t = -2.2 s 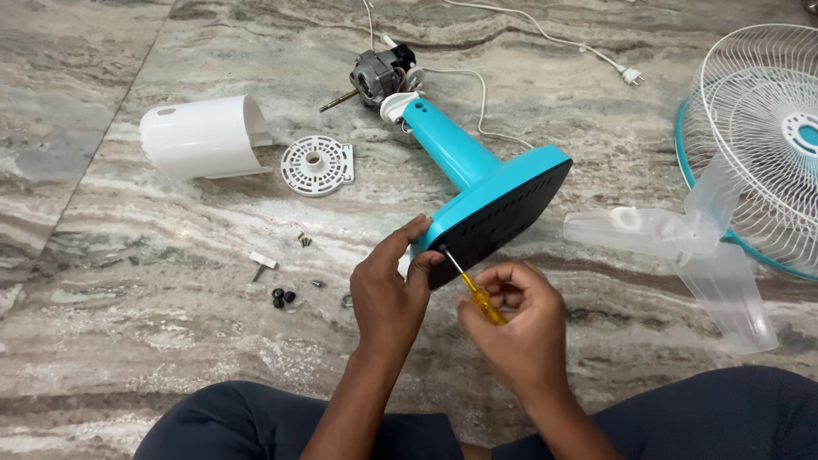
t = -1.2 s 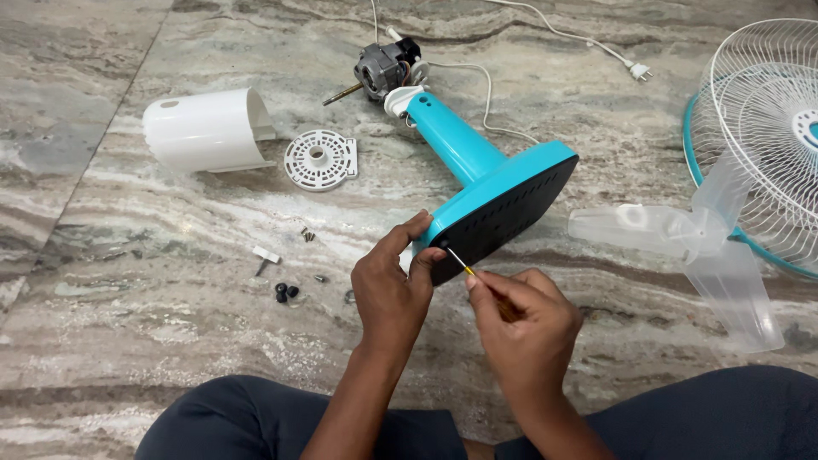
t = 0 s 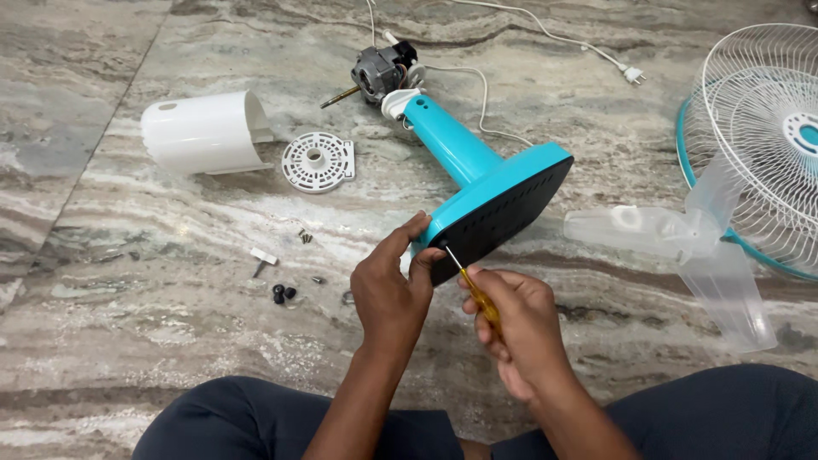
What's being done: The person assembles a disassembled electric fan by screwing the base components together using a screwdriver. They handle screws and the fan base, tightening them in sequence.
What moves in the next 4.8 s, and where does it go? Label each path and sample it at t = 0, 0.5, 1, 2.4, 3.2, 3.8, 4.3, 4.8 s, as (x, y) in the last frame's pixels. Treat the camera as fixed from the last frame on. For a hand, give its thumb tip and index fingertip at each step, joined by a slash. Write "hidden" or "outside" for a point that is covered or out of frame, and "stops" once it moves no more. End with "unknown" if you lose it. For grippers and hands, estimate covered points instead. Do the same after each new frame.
turquoise fan base with stand and motor: (484, 187) (487, 187) (485, 187) (500, 194) (480, 181) (496, 194) stops
yellow-handled screwdriver: (476, 291) (471, 278) (483, 283) (510, 262) (494, 268) (448, 325) (438, 331) (435, 335)
left hand: (440, 247)/(423, 218) (442, 248)/(425, 221) (440, 249)/(424, 215) (453, 271)/(446, 227) (429, 227)/(405, 195) (355, 275)/(351, 256) (311, 294)/(314, 277) (313, 304)/(320, 281)
right hand: (479, 275)/(466, 287) (468, 282)/(471, 276) (492, 282)/(480, 290) (478, 264)/(498, 252) (476, 272)/(481, 268) (441, 341)/(454, 330) (436, 346)/(444, 333) (431, 347)/(439, 337)

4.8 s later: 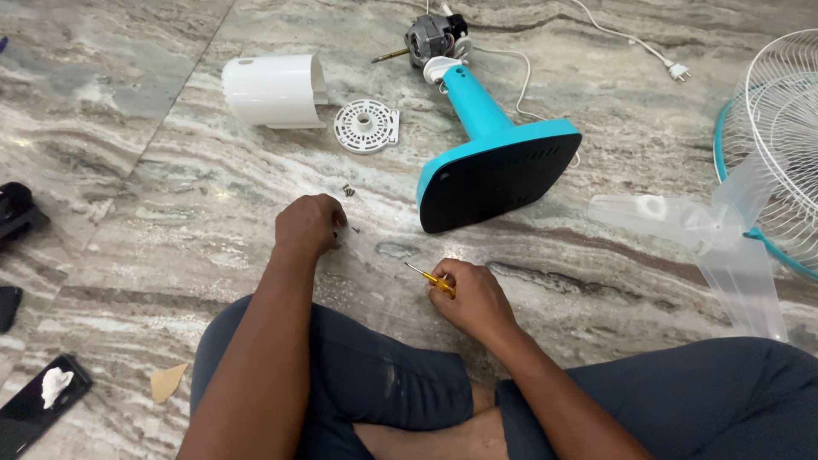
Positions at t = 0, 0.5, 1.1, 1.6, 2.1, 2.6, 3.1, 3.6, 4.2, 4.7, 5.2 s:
yellow-handled screwdriver: (435, 280) (431, 278) (431, 278) (446, 255) (481, 244) (482, 241) (478, 243) (474, 247) (485, 239) (496, 236) (491, 241)
black rubber foot: hidden hidden hidden (403, 229) (448, 253) (456, 251) (447, 255) (455, 258) (463, 247) (471, 241) (464, 240)
left hand: (333, 246)/(341, 227) (346, 220)/(357, 213) (353, 234)/(355, 221) (404, 239)/(406, 224) (443, 259)/(442, 236) (444, 248)/(444, 228) (440, 250)/(447, 241) (445, 254)/(435, 242) (421, 233)/(403, 190) (428, 222)/(420, 192) (433, 237)/(423, 205)
right hand: (429, 289)/(438, 283) (426, 286)/(434, 282) (427, 288)/(435, 285) (431, 261)/(437, 260) (461, 252)/(458, 253) (459, 251)/(459, 253) (456, 256)/(455, 251) (448, 261)/(454, 262) (459, 250)/(464, 250) (468, 245)/(471, 238) (463, 248)/(467, 239)

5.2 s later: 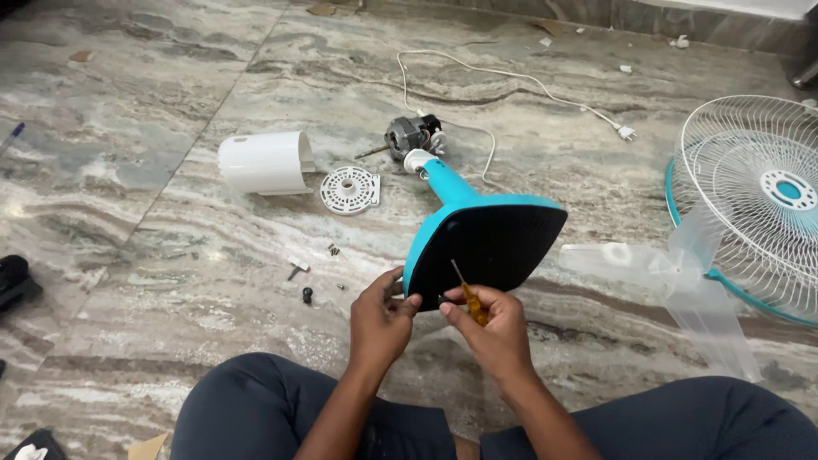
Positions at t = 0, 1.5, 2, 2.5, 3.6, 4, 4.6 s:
turquoise fan base with stand and motor: (469, 215) (483, 224) (477, 225) (473, 221) stops
yellow-handled screwdriver: (470, 299) (474, 306) (464, 308) (460, 300) (462, 334) stops
left hand: (417, 298)/(406, 268) (428, 303)/(429, 268) (437, 315)/(428, 267) (425, 302)/(419, 261) stops
right hand: (445, 307)/(449, 298) (443, 314)/(444, 307) (445, 311)/(447, 304) (434, 303)/(441, 305) (464, 343)/(468, 329) stops

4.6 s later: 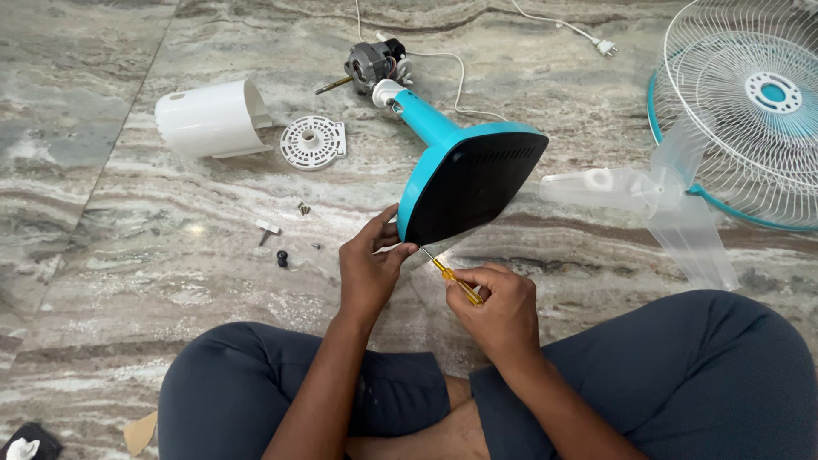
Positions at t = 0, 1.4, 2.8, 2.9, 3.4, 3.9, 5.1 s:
right hand: (453, 285)/(456, 270) (459, 268)/(461, 261) (452, 289)/(456, 275) (452, 285)/(458, 272) (447, 280)/(451, 272) (449, 280)/(453, 265) (440, 268)/(447, 298)

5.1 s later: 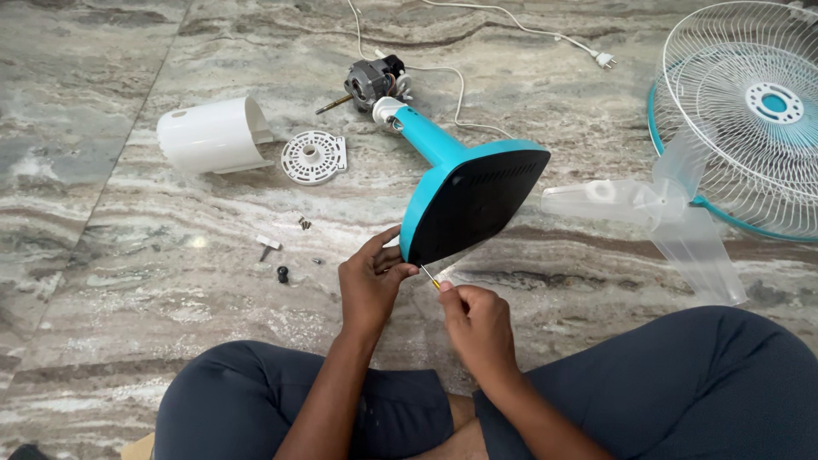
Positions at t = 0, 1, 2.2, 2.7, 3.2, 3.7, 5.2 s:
turquoise fan base with stand and motor: (458, 167) (456, 168) (453, 166) (454, 167) (452, 166) (451, 167) (430, 185)
left hand: (413, 264)/(402, 225) (409, 265)/(401, 226) (407, 263)/(398, 224) (406, 264)/(398, 226) (406, 263)/(397, 224) (404, 265)/(398, 227) (374, 269)/(360, 238)
right hand: (442, 285)/(449, 315) (439, 290)/(451, 281) (440, 294)/(444, 282) (441, 291)/(434, 293) (436, 295)/(441, 287) (436, 293)/(435, 293) (440, 300)/(442, 299)

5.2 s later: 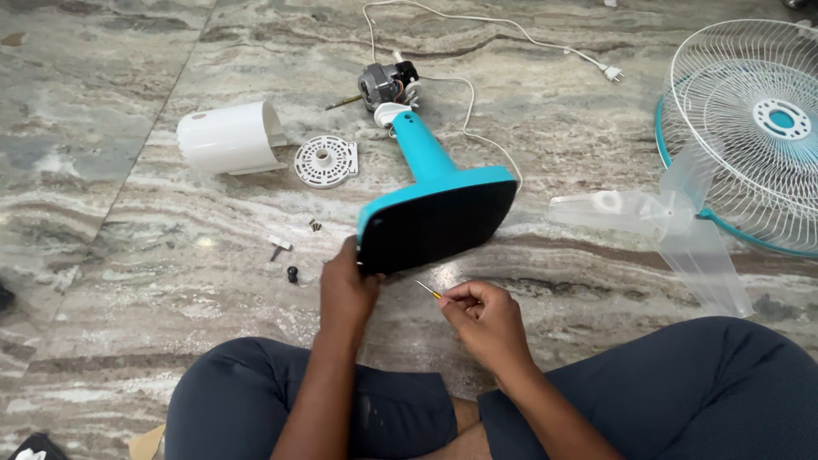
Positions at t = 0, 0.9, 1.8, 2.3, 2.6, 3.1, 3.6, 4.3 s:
yellow-handled screwdriver: (440, 298) (436, 316) (430, 321) (431, 324) (429, 326) (429, 324) stops
left hand: (378, 271)/(365, 241) (336, 266)/(332, 250) (297, 240)/(290, 237) (310, 273)/(286, 274) (305, 281)/(293, 275) (309, 275)/(314, 269) (318, 266)/(322, 265) (339, 274)/(334, 261)
right hand: (442, 303)/(444, 302) (433, 318)/(438, 313) (425, 324)/(429, 322) (424, 325)/(429, 323) (424, 326)/(431, 326) (425, 326)/(433, 323) (427, 325)/(424, 320) (423, 327)/(423, 318)

